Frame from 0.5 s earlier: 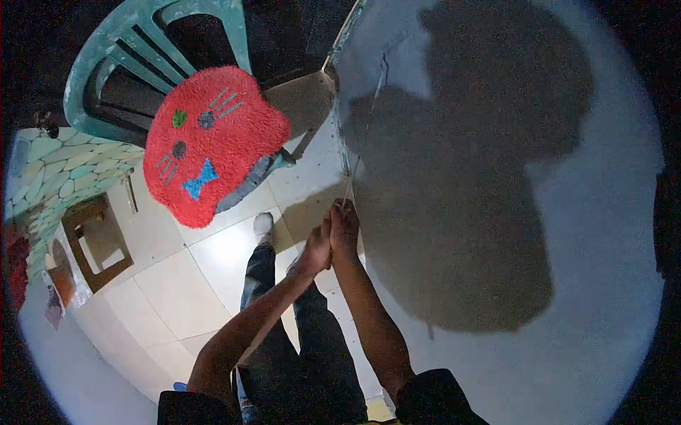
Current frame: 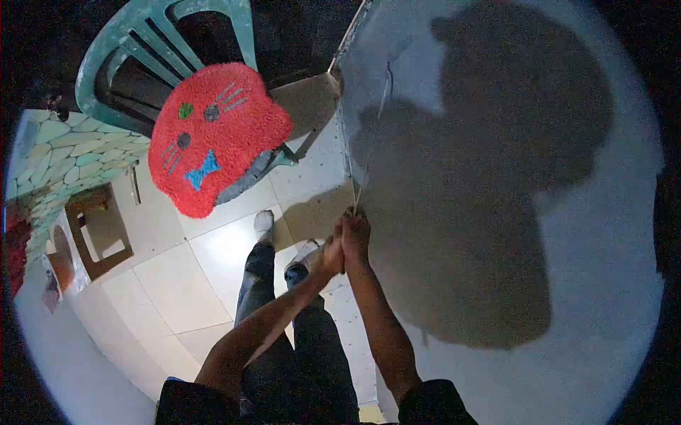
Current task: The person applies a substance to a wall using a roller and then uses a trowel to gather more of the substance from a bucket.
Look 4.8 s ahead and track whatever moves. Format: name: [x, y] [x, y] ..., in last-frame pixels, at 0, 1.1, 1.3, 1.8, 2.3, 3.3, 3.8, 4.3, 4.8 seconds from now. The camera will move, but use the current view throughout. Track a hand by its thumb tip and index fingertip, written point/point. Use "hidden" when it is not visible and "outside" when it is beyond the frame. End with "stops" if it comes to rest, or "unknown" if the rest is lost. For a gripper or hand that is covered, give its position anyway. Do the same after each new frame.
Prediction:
paint roller with orange handle: [372, 151] [370, 172] [359, 156] [374, 194] [275, 223] [50, 358] hidden hidden hidden
left hand: [350, 247]/[344, 224] [340, 270]/[329, 243] [339, 240]/[332, 214] [343, 286]/[343, 278] [293, 353]/[298, 339] [76, 393]/[65, 378] unknown
right hand: [341, 216]/[342, 216] [335, 233]/[334, 233] [335, 206]/[333, 208] [341, 271]/[340, 267] [310, 343]/[309, 337] [62, 373]/[63, 366] unknown

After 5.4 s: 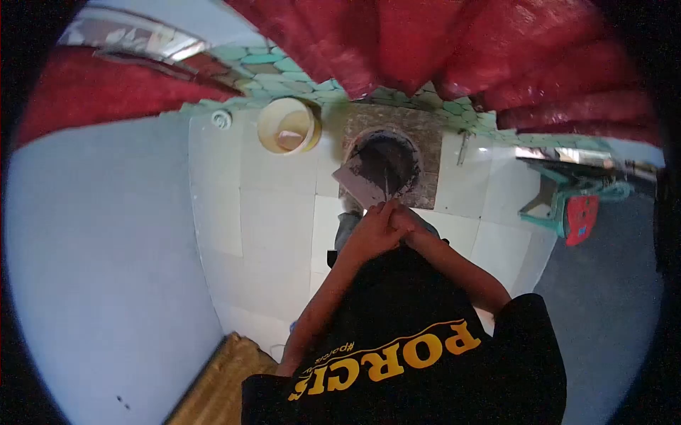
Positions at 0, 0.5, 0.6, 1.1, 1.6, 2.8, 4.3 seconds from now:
paint roller with orange handle: [386, 187] [365, 191] [362, 194] [363, 196] [369, 185] [370, 188] [376, 188]
left hand: [406, 231]/[395, 204] [360, 258]/[370, 211] [357, 263]/[368, 215] [361, 257]/[372, 216] [366, 238]/[375, 201] [372, 248]/[385, 210] [386, 247]/[391, 211]
right hand: [375, 217]/[374, 215] [358, 216]/[359, 211] [357, 221]/[359, 216] [361, 220]/[360, 216] [362, 206]/[360, 204] [360, 221]/[362, 212] [375, 218]/[372, 214]

